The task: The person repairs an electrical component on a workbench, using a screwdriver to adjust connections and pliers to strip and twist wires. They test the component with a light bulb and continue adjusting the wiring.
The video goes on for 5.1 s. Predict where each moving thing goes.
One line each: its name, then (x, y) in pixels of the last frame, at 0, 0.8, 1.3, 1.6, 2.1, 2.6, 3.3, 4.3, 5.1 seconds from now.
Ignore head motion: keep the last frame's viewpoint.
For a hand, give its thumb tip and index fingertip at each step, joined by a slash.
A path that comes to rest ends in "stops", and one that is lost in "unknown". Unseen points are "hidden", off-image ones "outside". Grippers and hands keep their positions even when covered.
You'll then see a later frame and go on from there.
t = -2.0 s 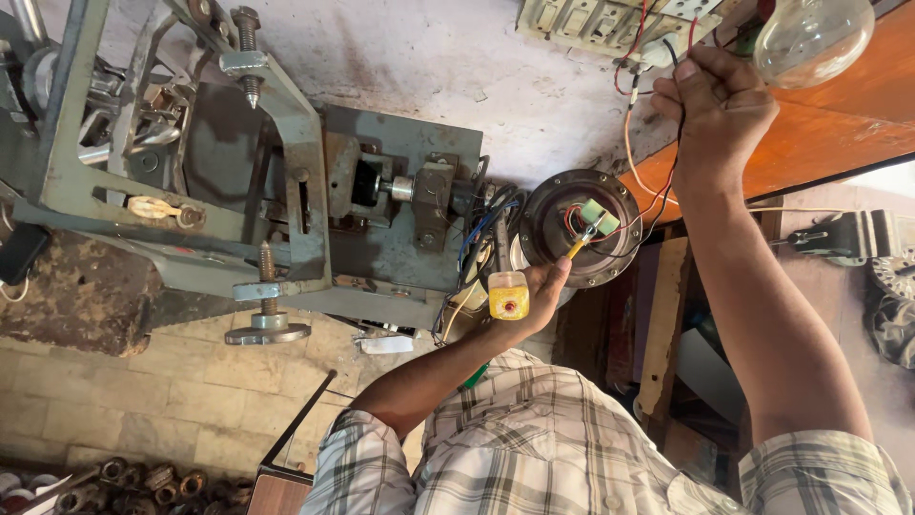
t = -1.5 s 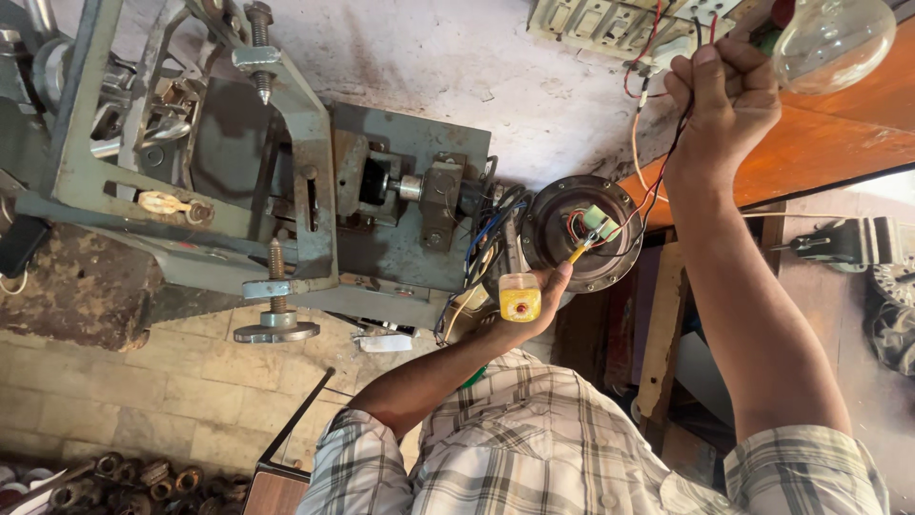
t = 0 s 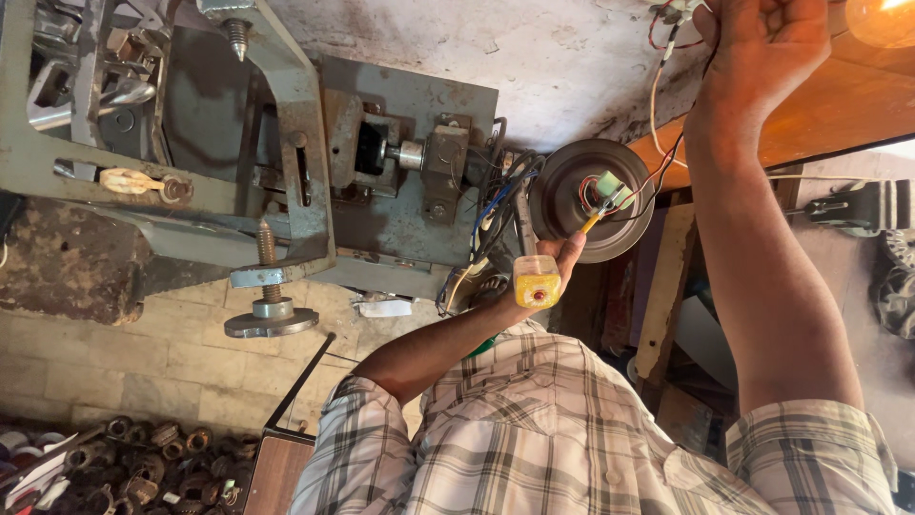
round brown fan motor with green capacitor: (592, 200) (594, 208) (600, 205) (618, 185) (670, 184) (665, 203) (880, 433) outside outside
long yellow screwdriver with green handle: (580, 235) (582, 241) (587, 237) (603, 214) (649, 203) (617, 230) hidden hidden outside
red and black lead wires: (672, 152) (669, 161) (670, 157) (708, 183) (788, 237) (900, 313) outside hidden outside
left hand: (582, 237)/(563, 273) (582, 241)/(564, 277) (588, 240)/(568, 274) (597, 225)/(592, 251) (640, 210)/(622, 248) (616, 234)/(598, 266) outside outside outside
right hand: outside outside/(744, 8) outside/(744, 9) outside outside outside outside outside outside

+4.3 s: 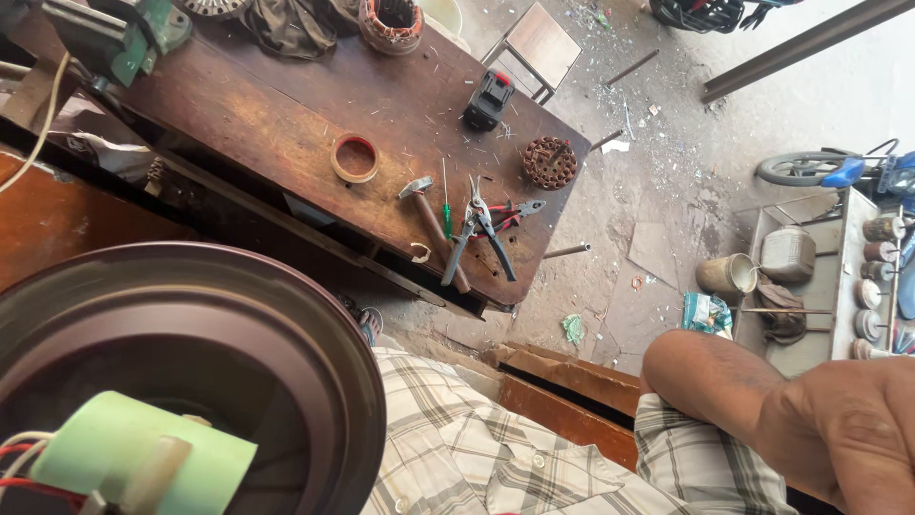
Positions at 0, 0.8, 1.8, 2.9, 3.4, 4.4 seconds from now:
round brown fan motor with green capacitor: (172, 408) (204, 447) (287, 116) (362, 138) (353, 167) (364, 153)
long yellow screwdriver with green handle: hidden outside (247, 188) (282, 184) (276, 202) (306, 184)
red and black lead wires: hidden (547, 436) (230, 246) (151, 238) (119, 234) (216, 217)
left hand: (796, 478)/outside outside (279, 204)/(249, 221) (280, 211)/(263, 209) (272, 223)/(250, 219) (313, 203)/(291, 204)
right hand: outside (794, 422)/(805, 426) (54, 361)/(29, 348) (433, 163)/(369, 139) (416, 187)/(360, 176) (393, 190)/(397, 195)

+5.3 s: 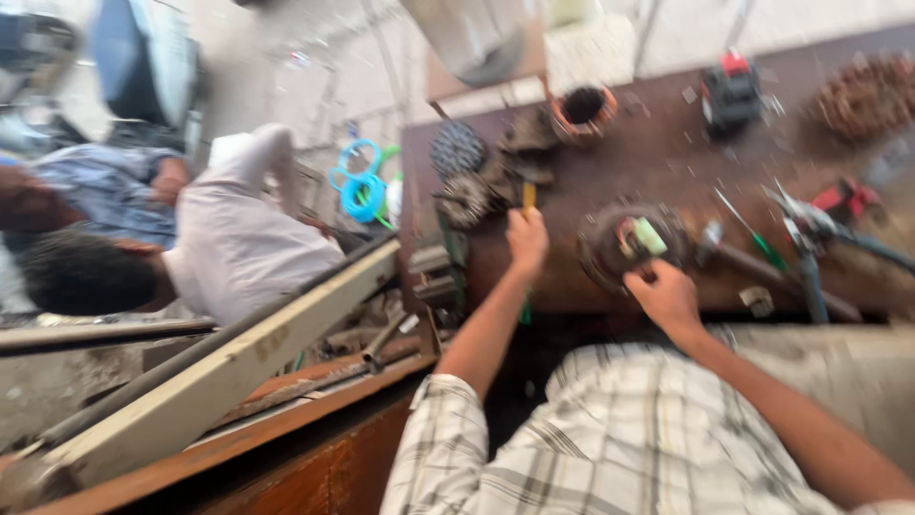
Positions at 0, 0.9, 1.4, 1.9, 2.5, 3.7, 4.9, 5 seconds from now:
round brown fan motor with green capacitor: (632, 246) (638, 262) (633, 261) (635, 260) stops
long yellow screwdriver with green handle: (529, 209) (542, 258) stops
red and black lead wires: hidden (718, 289) (664, 279) (659, 280) (676, 262) (664, 257) (661, 268) (659, 264)
left hand: (533, 210)/(529, 217) (687, 301)/(681, 298) (645, 263)/(655, 263) (653, 264)/(664, 262) (663, 258)/(664, 276) (661, 258)/(668, 267) (657, 259)/(655, 269) (660, 261)/(657, 269)
right hand: (633, 278)/(640, 277) (765, 290)/(769, 277) (686, 296)/(670, 285) (672, 307)/(664, 298) (700, 285)/(714, 250) (680, 275)/(671, 252) (662, 272)/(667, 257) (664, 263)/(663, 258)

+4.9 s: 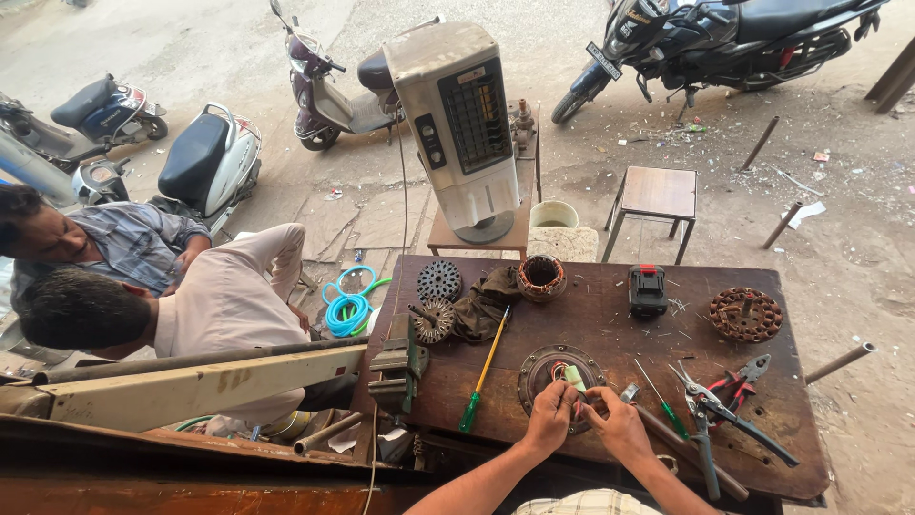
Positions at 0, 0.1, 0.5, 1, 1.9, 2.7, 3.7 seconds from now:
left hand: (576, 389)/(574, 399) (577, 391)/(575, 399) (578, 394)/(575, 398) (582, 402)/(583, 397) (581, 413)/(590, 401) (582, 405)/(586, 401) (581, 401)/(583, 397)
right hand: (580, 405)/(587, 396) (582, 396)/(584, 396) (588, 406)/(594, 389) (596, 411)/(594, 400) (601, 413)/(600, 404) (600, 414)/(601, 399) (589, 408)/(581, 400)

